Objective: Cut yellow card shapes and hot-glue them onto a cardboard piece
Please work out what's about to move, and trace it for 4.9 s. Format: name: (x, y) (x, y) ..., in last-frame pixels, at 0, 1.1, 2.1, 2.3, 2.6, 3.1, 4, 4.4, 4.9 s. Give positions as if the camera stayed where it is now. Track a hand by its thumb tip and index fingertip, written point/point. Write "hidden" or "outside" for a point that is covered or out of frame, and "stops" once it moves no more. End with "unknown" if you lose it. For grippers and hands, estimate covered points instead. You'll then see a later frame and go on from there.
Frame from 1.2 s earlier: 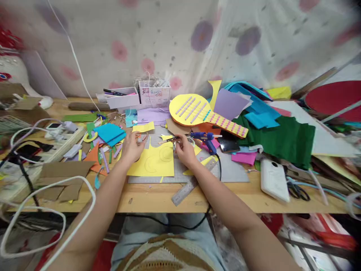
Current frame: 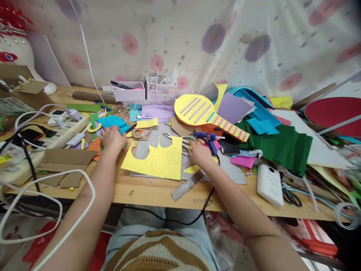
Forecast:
white-handled scissors: (183, 142) (191, 128) (198, 139) (195, 139) (196, 148) (189, 151) (185, 153) stops
small yellow card piece: (147, 123) (156, 111) (177, 139) (173, 138) (160, 129) (165, 132) (166, 131) (167, 133) (167, 134)
left hand: (125, 133)/(119, 130) (150, 115)/(155, 114) (172, 145)/(165, 134) (175, 145)/(171, 141) (163, 136)/(159, 134) (166, 138)/(165, 136) (167, 136)/(167, 135) (169, 138)/(168, 138) (168, 139)/(169, 138)
right hand: (189, 149)/(189, 142) (194, 138)/(192, 136) (181, 145)/(187, 142) (180, 146)/(186, 142) (188, 148)/(194, 150) (183, 155)/(189, 154) (179, 157)/(185, 160) (181, 160)/(191, 163) (182, 160)/(192, 164)

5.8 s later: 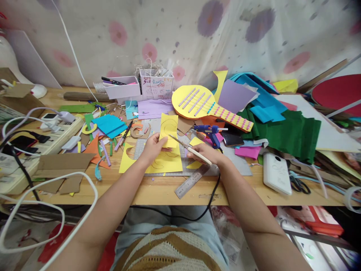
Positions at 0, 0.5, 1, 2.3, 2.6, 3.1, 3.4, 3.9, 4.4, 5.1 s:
right hand: (186, 156)/(198, 158) (187, 158)/(191, 157) stops

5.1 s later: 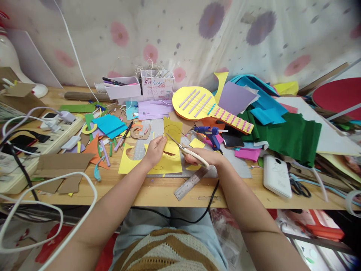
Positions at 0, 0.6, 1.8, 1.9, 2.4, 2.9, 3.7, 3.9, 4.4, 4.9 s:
white-handled scissors: (186, 150) (187, 149) (179, 148) stops
left hand: (169, 136)/(166, 145) (167, 134)/(167, 142) (163, 135)/(164, 141) (163, 136)/(165, 142) (164, 138)/(166, 144) (163, 137)/(169, 141) (163, 137)/(168, 142) (165, 136)/(171, 142) (163, 136)/(162, 139) (165, 138)/(162, 140)
right hand: (184, 161)/(191, 161) (185, 161)/(191, 160) (182, 151)/(175, 158) (183, 153)/(176, 160) (183, 153)/(180, 159) stops

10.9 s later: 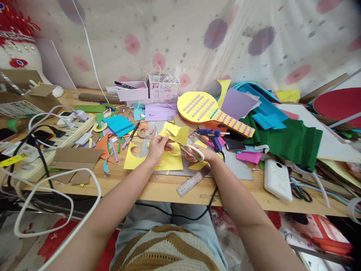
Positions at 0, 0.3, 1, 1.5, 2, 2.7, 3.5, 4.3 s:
right hand: (186, 152)/(186, 153) (186, 152)/(186, 154) (189, 148)/(188, 154) (189, 150)/(190, 154) (190, 150)/(192, 155) (190, 154)/(191, 154) (195, 151)/(193, 156) (193, 150)/(192, 156)

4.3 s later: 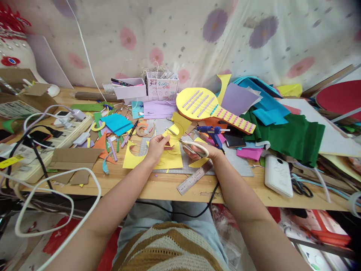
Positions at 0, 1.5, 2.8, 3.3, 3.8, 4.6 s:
white-handled scissors: (187, 144) (187, 144) (187, 144) (196, 140) (185, 142) (182, 143)
small yellow card piece: (177, 127) (170, 128) (173, 125) (171, 120) (172, 129) (172, 137)
left hand: (172, 135)/(169, 142) (173, 138)/(173, 141) (173, 138)/(174, 142) (159, 132)/(159, 132) (159, 131)/(156, 130) (168, 134)/(165, 136)
right hand: (193, 148)/(192, 154) (191, 147)/(192, 152) (188, 147)/(191, 152) (196, 142)/(195, 145) (185, 149)/(188, 150) (178, 150)/(185, 154)

